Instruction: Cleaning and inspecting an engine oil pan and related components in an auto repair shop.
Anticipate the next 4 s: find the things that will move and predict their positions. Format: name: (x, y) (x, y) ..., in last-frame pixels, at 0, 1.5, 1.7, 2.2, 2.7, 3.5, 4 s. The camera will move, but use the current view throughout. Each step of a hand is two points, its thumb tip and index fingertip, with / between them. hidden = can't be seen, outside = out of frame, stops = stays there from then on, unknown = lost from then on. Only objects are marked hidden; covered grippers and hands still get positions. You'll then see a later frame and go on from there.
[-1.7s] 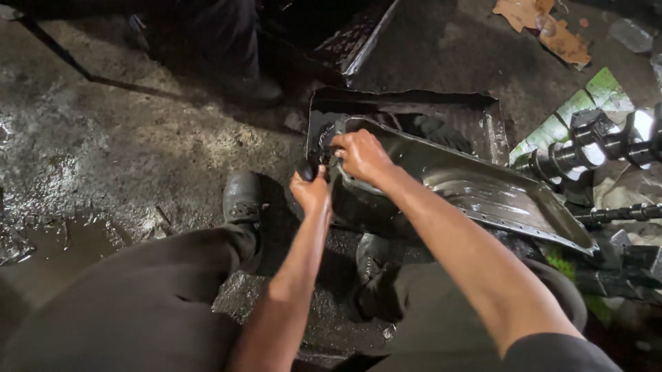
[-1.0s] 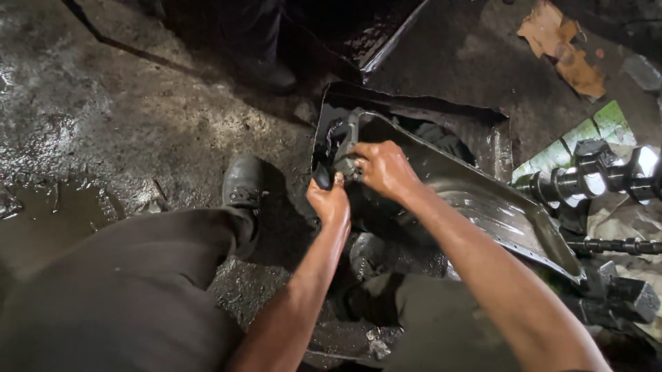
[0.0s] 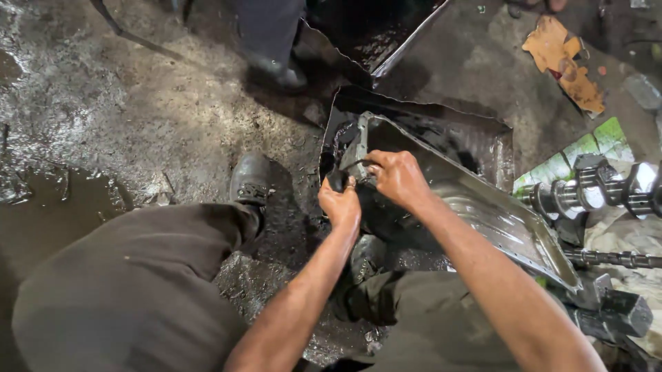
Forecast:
metal engine oil pan: (455, 202) (460, 199) (457, 202) (466, 202) (474, 199) (464, 203) (463, 206)
small flat metal gasket scraper: (353, 172) (361, 169) (359, 170) (362, 168) (364, 162) (364, 167) (391, 158)
left hand: (354, 176)/(343, 169) (359, 174)/(351, 169) (358, 175)/(350, 167) (358, 174)/(352, 168) (359, 171)/(350, 163) (360, 175)/(354, 171) (347, 160)/(338, 166)
right hand: (370, 169)/(367, 158) (377, 167)/(374, 156) (375, 169)/(373, 159) (377, 169)/(377, 159) (377, 160)/(377, 153) (379, 166)/(377, 157) (401, 158)/(400, 155)

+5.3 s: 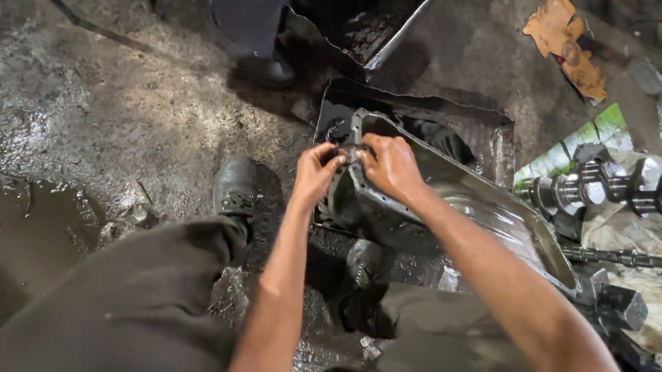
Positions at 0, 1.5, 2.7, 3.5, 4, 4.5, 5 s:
metal engine oil pan: (455, 202) (431, 180) (432, 176) (447, 174) (464, 188) (487, 198) (485, 206)
small flat metal gasket scraper: (348, 154) (344, 144) (347, 142) (347, 143) (363, 153) (378, 156) (370, 145)
left hand: (345, 159)/(345, 157) (342, 153)/(343, 158) (340, 151)/(341, 150) (343, 153)/(345, 155) (357, 154)/(360, 147) (365, 148)/(364, 136) (361, 141)/(358, 130)
right hand: (359, 152)/(362, 146) (355, 137)/(354, 132) (356, 138)/(357, 132) (360, 139)/(360, 134) (377, 160)/(381, 155) (384, 167)/(387, 163) (374, 153)/(374, 150)

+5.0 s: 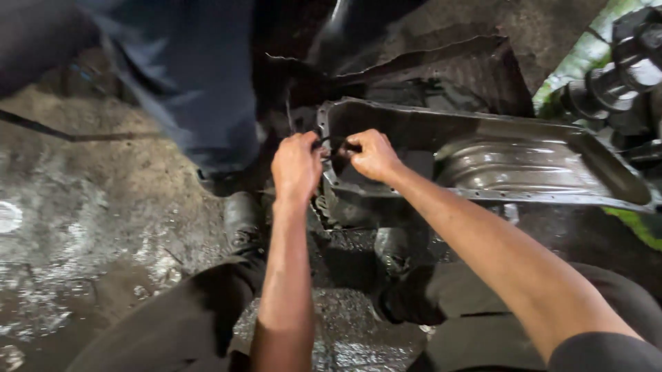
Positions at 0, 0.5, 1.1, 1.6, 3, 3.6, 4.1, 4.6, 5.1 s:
metal engine oil pan: (476, 160) (473, 148) (464, 145) (465, 153) (432, 171) (431, 178) (428, 181) stops
small flat metal gasket scraper: (335, 148) (338, 157) (339, 157) (335, 150) (318, 148) (324, 140) (322, 142) (323, 149) (324, 142)
left hand: (322, 150)/(315, 141) (329, 155)/(324, 143) (327, 153)/(327, 148) (321, 148)/(319, 144) (314, 157)/(308, 159) (321, 144)/(320, 149) stops
right hand: (344, 153)/(346, 148) (346, 165)/(347, 169) (346, 167)/(344, 170) (339, 162)/(341, 159) (325, 146)/(325, 138) (325, 134)/(325, 128) (322, 134)/(320, 128) (321, 142)/(319, 133) (326, 137)/(321, 129)

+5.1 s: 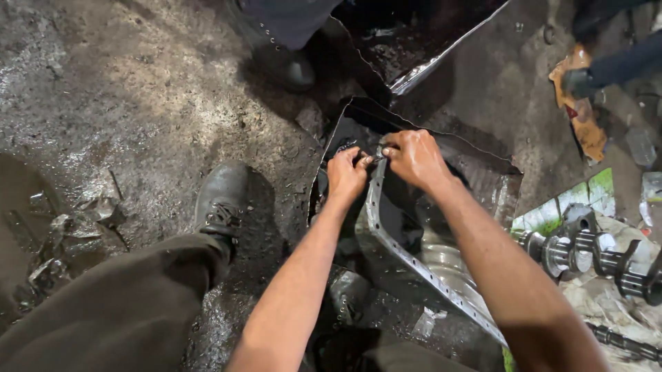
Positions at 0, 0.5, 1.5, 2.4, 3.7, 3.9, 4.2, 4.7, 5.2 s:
metal engine oil pan: (450, 250) (454, 250) (475, 240) (481, 250) (471, 254) (459, 244) (457, 217) (414, 174) (396, 159)
small flat metal gasket scraper: (375, 154) (373, 163) (386, 171) (480, 219) (526, 326) (512, 322) (502, 309) (450, 253) (431, 231)
left hand: (369, 158)/(364, 159) (370, 174)/(366, 176) (373, 177)/(370, 166) (383, 180)/(358, 171) (361, 150)/(350, 140) (365, 142)/(356, 134) (386, 105)/(376, 93) (324, 61)/(311, 41) (297, 79)/(280, 57)
right hand: (386, 151)/(384, 141) (387, 160)/(388, 153) (399, 178)/(401, 170) (490, 233)/(491, 225) (517, 323)/(511, 315) (499, 319)/(489, 307) (491, 308)/(483, 297) (444, 260)/(433, 250) (427, 241)/(413, 234)

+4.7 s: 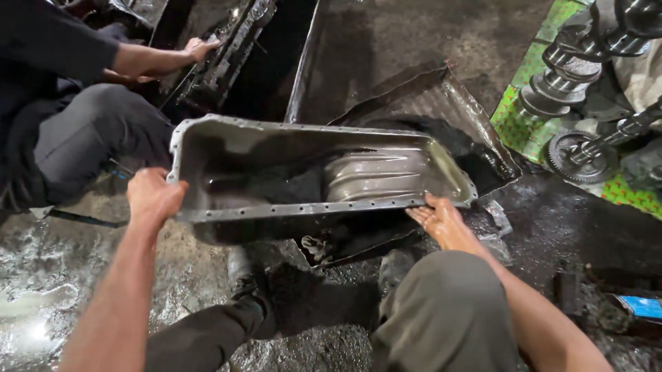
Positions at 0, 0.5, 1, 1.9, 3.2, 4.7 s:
metal engine oil pan: (316, 174) (301, 177) (297, 181) (289, 181) (297, 181) (290, 181)
small flat metal gasket scraper: (432, 186) (405, 186) (458, 167) (375, 247) (358, 221) (408, 217)
left hand: (182, 185)/(173, 184) (183, 204)/(170, 203) (193, 201)/(166, 192) (328, 226)/(321, 214) (325, 231)/(323, 216) (319, 230)/(320, 215)
right hand: (428, 196)/(422, 196) (405, 196)/(399, 199) (463, 152)/(462, 154) (364, 255)/(360, 257) (354, 225)/(356, 227) (399, 217)/(400, 222)

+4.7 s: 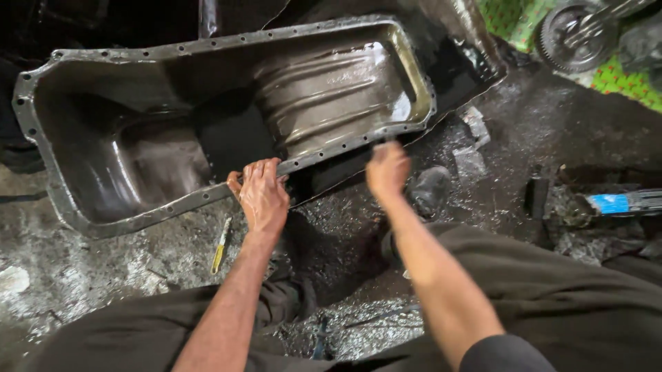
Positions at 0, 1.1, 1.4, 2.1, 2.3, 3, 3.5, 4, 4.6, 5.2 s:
small flat metal gasket scraper: (387, 145) (298, 161) (376, 142) hidden hidden (329, 146) (354, 148) (343, 142) (309, 162) hidden
right hand: (376, 145)/(378, 151) (313, 166)/(313, 177) (372, 150)/(373, 152) (336, 153)/(340, 156) (357, 148)/(359, 142) (330, 156)/(334, 158) (348, 158)/(352, 165) (341, 155)/(344, 160) (320, 161)/(325, 164) (368, 142)/(374, 146)

